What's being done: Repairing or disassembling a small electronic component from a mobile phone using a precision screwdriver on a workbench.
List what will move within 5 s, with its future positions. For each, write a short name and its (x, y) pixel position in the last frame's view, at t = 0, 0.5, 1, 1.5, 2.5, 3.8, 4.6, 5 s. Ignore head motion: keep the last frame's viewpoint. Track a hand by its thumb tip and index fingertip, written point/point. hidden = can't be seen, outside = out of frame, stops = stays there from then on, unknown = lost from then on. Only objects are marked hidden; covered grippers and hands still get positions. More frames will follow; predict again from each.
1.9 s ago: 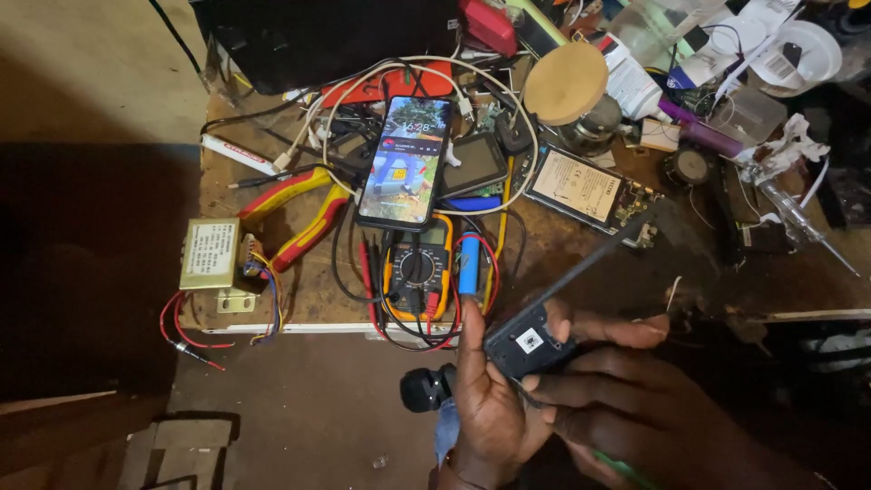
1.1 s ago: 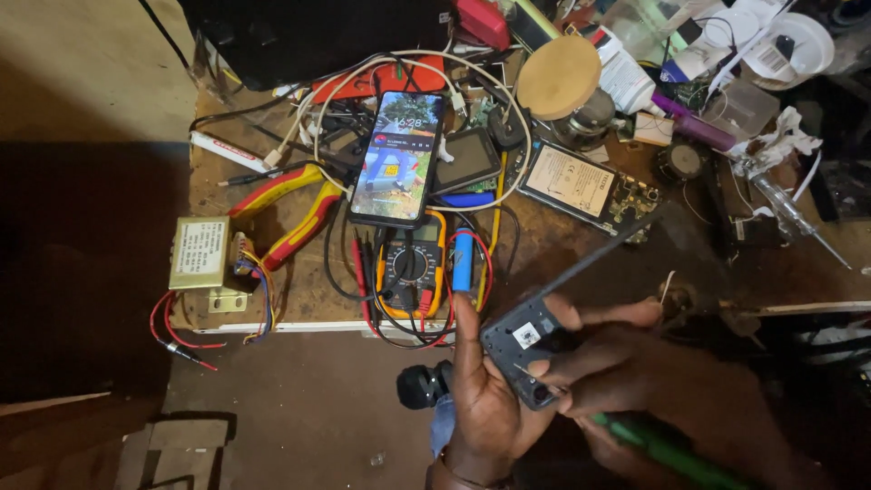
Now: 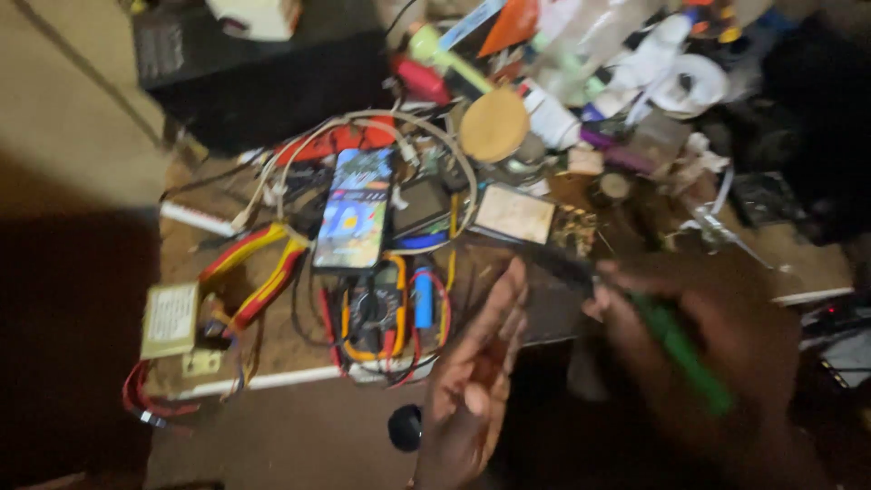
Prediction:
black plastic phone midframe: (544, 263) (484, 249) (502, 264) (429, 319) (545, 336) (539, 343) (530, 329) (532, 336)
green-handled precision screwdriver: (674, 343) (707, 284) (663, 338) (604, 453) (582, 407) (618, 400) (610, 376) (605, 382)
left hand: (478, 389)/(509, 283) (460, 363)/(491, 330) (450, 386)/(476, 281) (445, 389)/(456, 264) (473, 353)/(505, 338) (410, 354)/(514, 332) (398, 357)/(500, 324) (395, 354)/(492, 332)
right hand: (608, 300)/(610, 280) (634, 287)/(619, 252) (595, 319)/(600, 287) (543, 427)/(520, 388) (528, 374)/(530, 346) (531, 394)/(532, 378) (536, 383)/(533, 373) (527, 399)/(530, 378)

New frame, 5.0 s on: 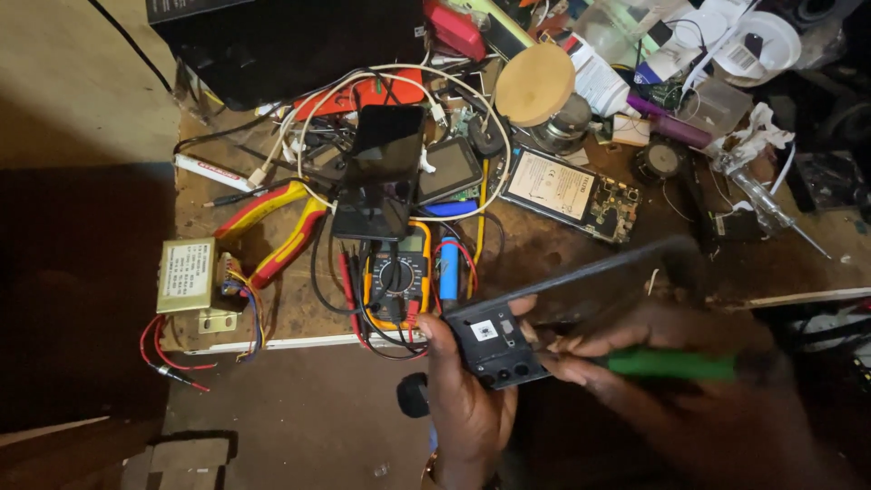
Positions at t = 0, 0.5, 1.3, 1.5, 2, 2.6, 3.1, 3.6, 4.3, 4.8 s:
black plastic phone midframe: (572, 312) (570, 322) (595, 318) (602, 328) (614, 340) (614, 336) (616, 337) (620, 339) (595, 253) (628, 240)
green-handled precision screwdriver: (660, 363) (660, 378) (634, 410) (652, 431) (646, 426) (649, 426) (656, 409) (658, 398) (626, 348) (655, 322)
left hand: (423, 324)/(526, 305) (422, 321)/(523, 308) (453, 323)/(549, 306) (475, 333)/(529, 324) (521, 356)/(560, 284) (518, 349)/(563, 298) (524, 354)/(571, 305) (526, 355)/(567, 307) (473, 326)/(497, 260) (513, 335)/(517, 311)
right hand: (570, 376)/(573, 355) (576, 388)/(571, 384) (549, 401)/(529, 382) (547, 400)/(546, 404) (568, 403)/(550, 383) (557, 373)/(546, 374) (565, 383)/(559, 383) (563, 384)/(562, 384) (547, 360)/(528, 327) (572, 330)/(588, 356)

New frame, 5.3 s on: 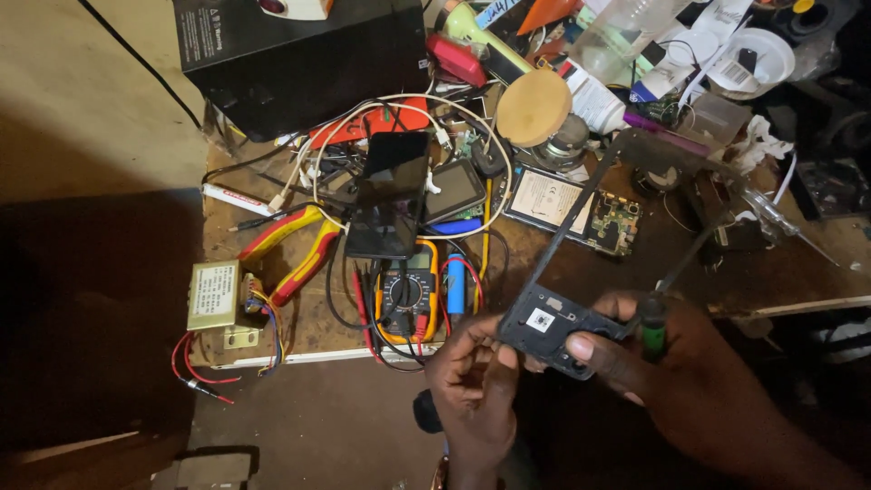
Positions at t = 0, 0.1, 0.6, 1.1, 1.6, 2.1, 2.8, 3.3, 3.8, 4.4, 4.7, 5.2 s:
black plastic phone midframe: (616, 256) (616, 256) (596, 261) (475, 274) (414, 278) (523, 219) (574, 241) (567, 241) (543, 230) (543, 247) (576, 228) (502, 211)
green-handled precision screwdriver: (652, 332) (652, 332) (628, 340) (515, 334) (475, 304) (580, 262) (624, 281) (618, 284) (607, 285) (602, 305) (624, 283) (538, 259)
left hand: (508, 346)/(520, 327) (509, 345)/(519, 328) (506, 338)/(507, 327) (429, 332)/(441, 336) (417, 362)/(425, 351) (496, 327)/(501, 310) (537, 330)/(541, 323) (529, 326)/(534, 323) (509, 314)/(505, 290) (508, 317)/(524, 305) (513, 325)/(541, 308) (456, 291)/(469, 288)
right hand: (572, 343)/(586, 368) (572, 344)/(583, 368) (564, 344)/(571, 353) (472, 332)/(489, 349) (451, 346)/(492, 334) (543, 300)/(556, 295) (579, 321)/(585, 311) (575, 318)/(582, 318) (572, 309)/(553, 278) (567, 309)/(573, 312) (575, 305)/(582, 295) (498, 281)/(510, 277)

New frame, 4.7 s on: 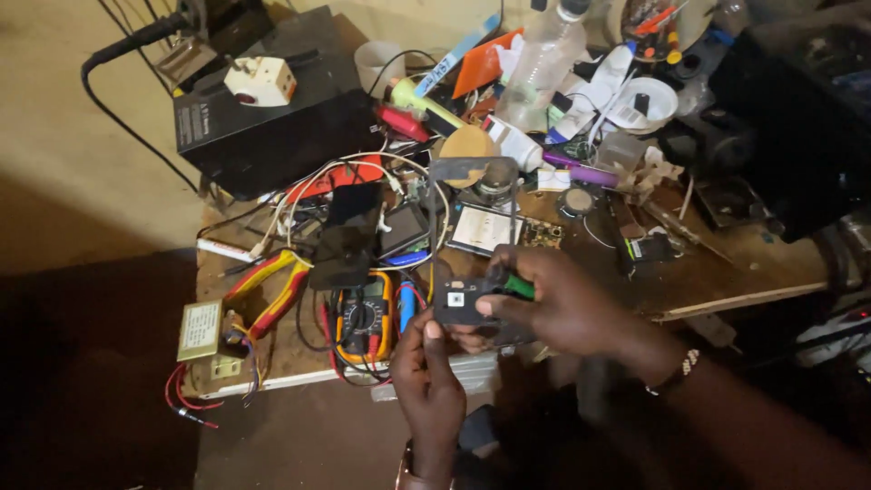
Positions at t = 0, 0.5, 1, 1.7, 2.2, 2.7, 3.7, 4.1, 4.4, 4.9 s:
black plastic phone midframe: (475, 245) (425, 237) (404, 252) (475, 277) (468, 270) (436, 270) (479, 269) (481, 267) (478, 268) (473, 270)
green-handled precision screwdriver: (516, 284) (457, 273) (437, 278) (533, 338) (534, 332) (488, 322) (538, 328) (540, 327) (528, 328) (529, 331)
left hand: (429, 324)/(458, 311) (393, 304)/(408, 302) (372, 312)/(405, 328) (439, 374)/(447, 362) (426, 371)/(443, 371) (412, 352)/(425, 369) (446, 361)/(468, 369) (454, 356)/(469, 369) (433, 348)/(463, 362) (444, 355)/(455, 374)
right hand: (477, 305)/(487, 298) (426, 293)/(437, 289) (418, 295)/(419, 287) (484, 344)/(495, 329) (481, 342)/(494, 333) (448, 336)/(465, 322) (495, 341)/(503, 329) (497, 338)/(505, 328) (487, 338)/(494, 327) (489, 340)/(495, 327)

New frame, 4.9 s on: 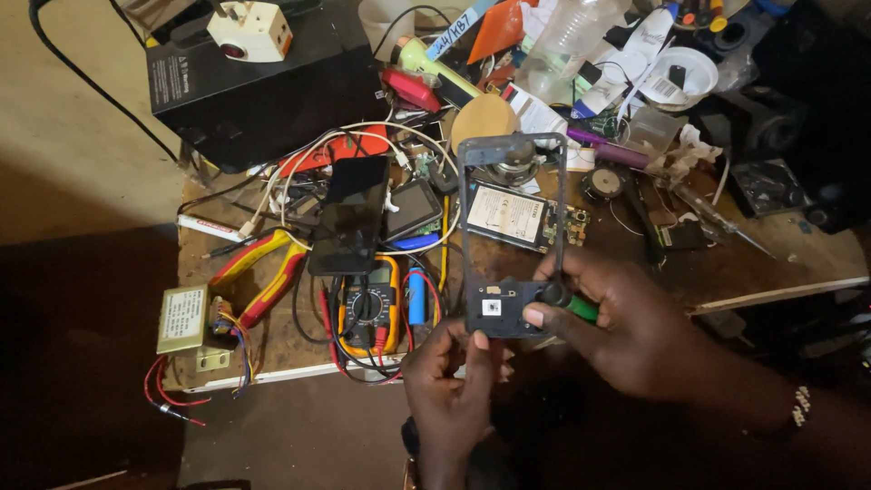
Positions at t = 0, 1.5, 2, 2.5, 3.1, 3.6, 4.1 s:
green-handled precision screwdriver: (577, 305) (595, 280) (596, 284) (597, 283) (596, 279) (592, 296) (586, 304)
left hand: (481, 330)/(490, 351) (480, 325)/(477, 319) (478, 332)/(485, 328) (453, 328)/(464, 330) (440, 327)/(474, 304) (494, 340)/(481, 307) (503, 341)/(481, 338)
right hand: (532, 314)/(536, 300) (545, 297)/(552, 277) (547, 303)/(553, 284) (545, 304)/(554, 293) (544, 307)/(552, 294) (539, 324)/(547, 301) (533, 330)/(543, 319)

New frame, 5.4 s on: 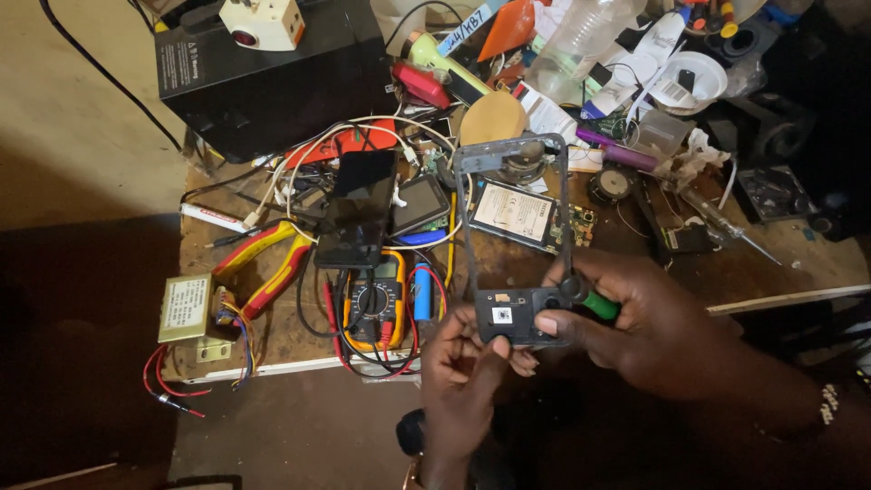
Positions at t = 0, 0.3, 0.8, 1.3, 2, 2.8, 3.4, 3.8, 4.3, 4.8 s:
black plastic phone midframe: (516, 242) (523, 238) (518, 243) (520, 240) (516, 239) (520, 240) (516, 243) (514, 249) (512, 261) (514, 258)
left hand: (506, 336)/(504, 322) (506, 336)/(518, 327) (499, 341)/(518, 325) (496, 349)/(519, 336) (499, 341)/(515, 337) (501, 349)/(519, 325) (504, 345)/(519, 332) (508, 350)/(530, 350) (524, 355)/(536, 361) (519, 357)/(544, 347)

